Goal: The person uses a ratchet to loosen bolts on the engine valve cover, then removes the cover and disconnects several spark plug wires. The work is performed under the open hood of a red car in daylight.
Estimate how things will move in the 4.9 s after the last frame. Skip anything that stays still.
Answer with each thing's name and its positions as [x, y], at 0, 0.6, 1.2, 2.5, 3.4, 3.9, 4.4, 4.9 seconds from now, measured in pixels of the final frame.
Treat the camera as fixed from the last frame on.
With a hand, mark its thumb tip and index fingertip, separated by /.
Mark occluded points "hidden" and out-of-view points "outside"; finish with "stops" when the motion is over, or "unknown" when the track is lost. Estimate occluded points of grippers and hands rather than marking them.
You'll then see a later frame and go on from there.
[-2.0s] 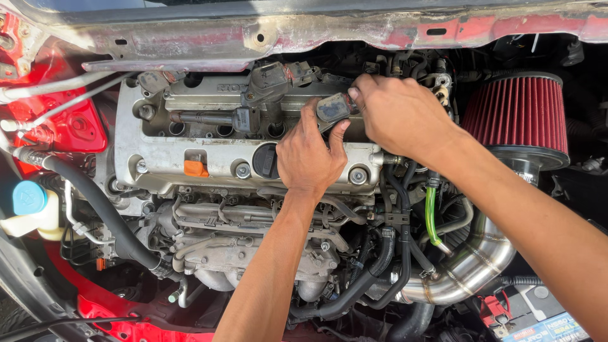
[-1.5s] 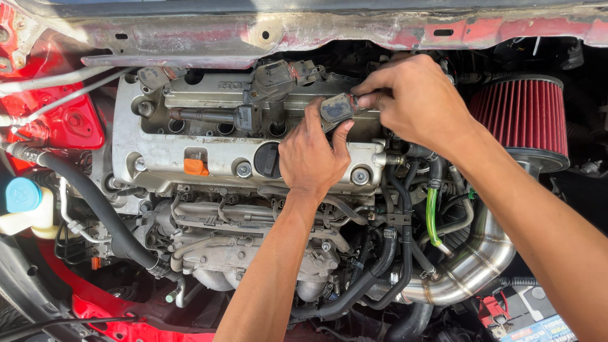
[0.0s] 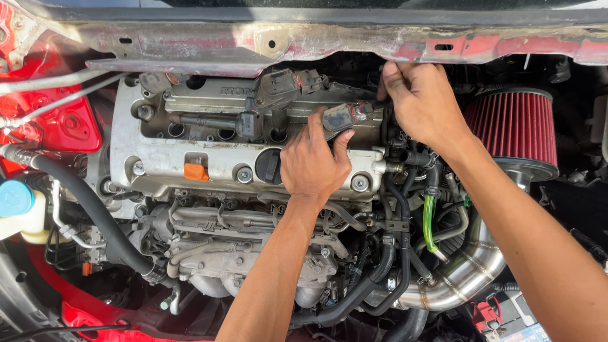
ignition coil with grey head: [338, 118] [338, 118] [338, 118] [334, 118] [337, 117] [348, 117] [349, 109] [336, 123]
left hand: [350, 129]/[321, 107] [348, 130]/[319, 107] [349, 130]/[319, 106] [350, 128]/[322, 104] [353, 130]/[325, 104] [361, 126]/[332, 104] [363, 116]/[335, 94] [335, 139]/[321, 105]
right hand: [382, 74]/[384, 90] [364, 109]/[357, 99] [372, 110]/[366, 103] [372, 119]/[375, 106] [376, 128]/[379, 119] [396, 116]/[401, 106] [450, 264]/[452, 268] [389, 290]/[394, 288]

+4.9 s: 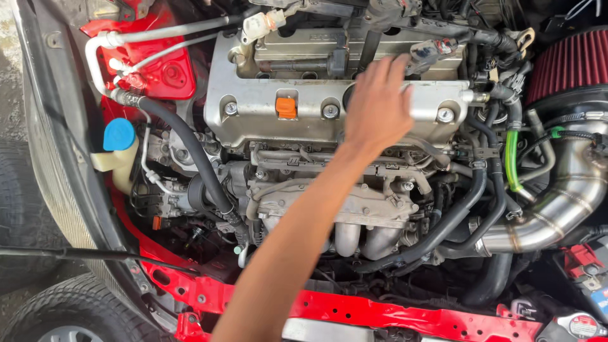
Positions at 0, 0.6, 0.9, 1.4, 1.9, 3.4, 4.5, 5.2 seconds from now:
ignition coil with long black boot: [307, 65] [327, 49] [315, 25] [293, 52] [286, 58] [292, 49] stops
left hand: [409, 87]/[398, 53] [342, 61]/[327, 44] [332, 21]/[320, 29] outside/[321, 18] outside/[315, 29] [339, 95]/[332, 73] [355, 109]/[344, 97] [352, 112]/[342, 97]
right hand: [457, 255]/[461, 255] [422, 78]/[434, 86] [413, 84]/[424, 89] [407, 88]/[420, 93] [406, 87]/[420, 92] [400, 83]/[419, 84] [406, 84]/[420, 91] [408, 82]/[418, 83]

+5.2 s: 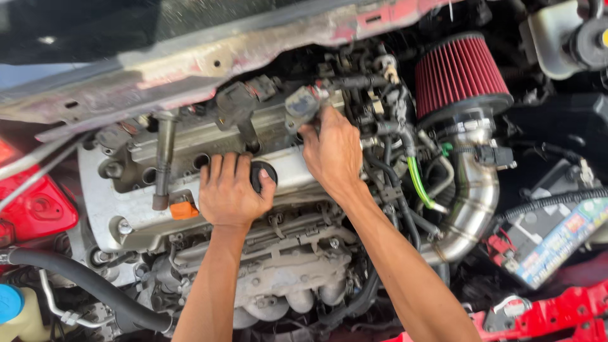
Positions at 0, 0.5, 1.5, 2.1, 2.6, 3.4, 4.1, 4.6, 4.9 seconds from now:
ignition coil with grey head: [301, 106] [294, 105] [286, 105] [301, 104] [303, 103] [304, 91] [299, 86] [301, 80] [299, 81]
left hand: [263, 172]/[248, 159] [258, 170]/[244, 157] [253, 173]/[240, 159] [262, 174]/[248, 160] [264, 172]/[248, 159] [318, 126]/[293, 111] [319, 105]/[300, 100] [321, 98]/[303, 84] [321, 96]/[304, 88]
right hand: [306, 127]/[316, 124] [293, 130]/[316, 121] [292, 128]/[303, 126] [308, 129]/[314, 125] [397, 63]/[390, 66] [372, 56]/[383, 57] [371, 54]/[389, 58] [372, 48]/[400, 54] [372, 50]/[398, 55]

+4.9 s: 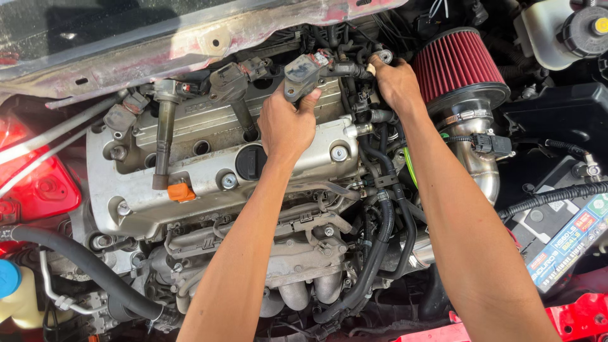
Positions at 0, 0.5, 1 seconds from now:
left hand: [320, 90]/[304, 83] [318, 90]/[305, 85] [310, 101]/[295, 109]
right hand: [372, 52]/[399, 60] [371, 53]/[399, 60] [390, 60]/[407, 64]

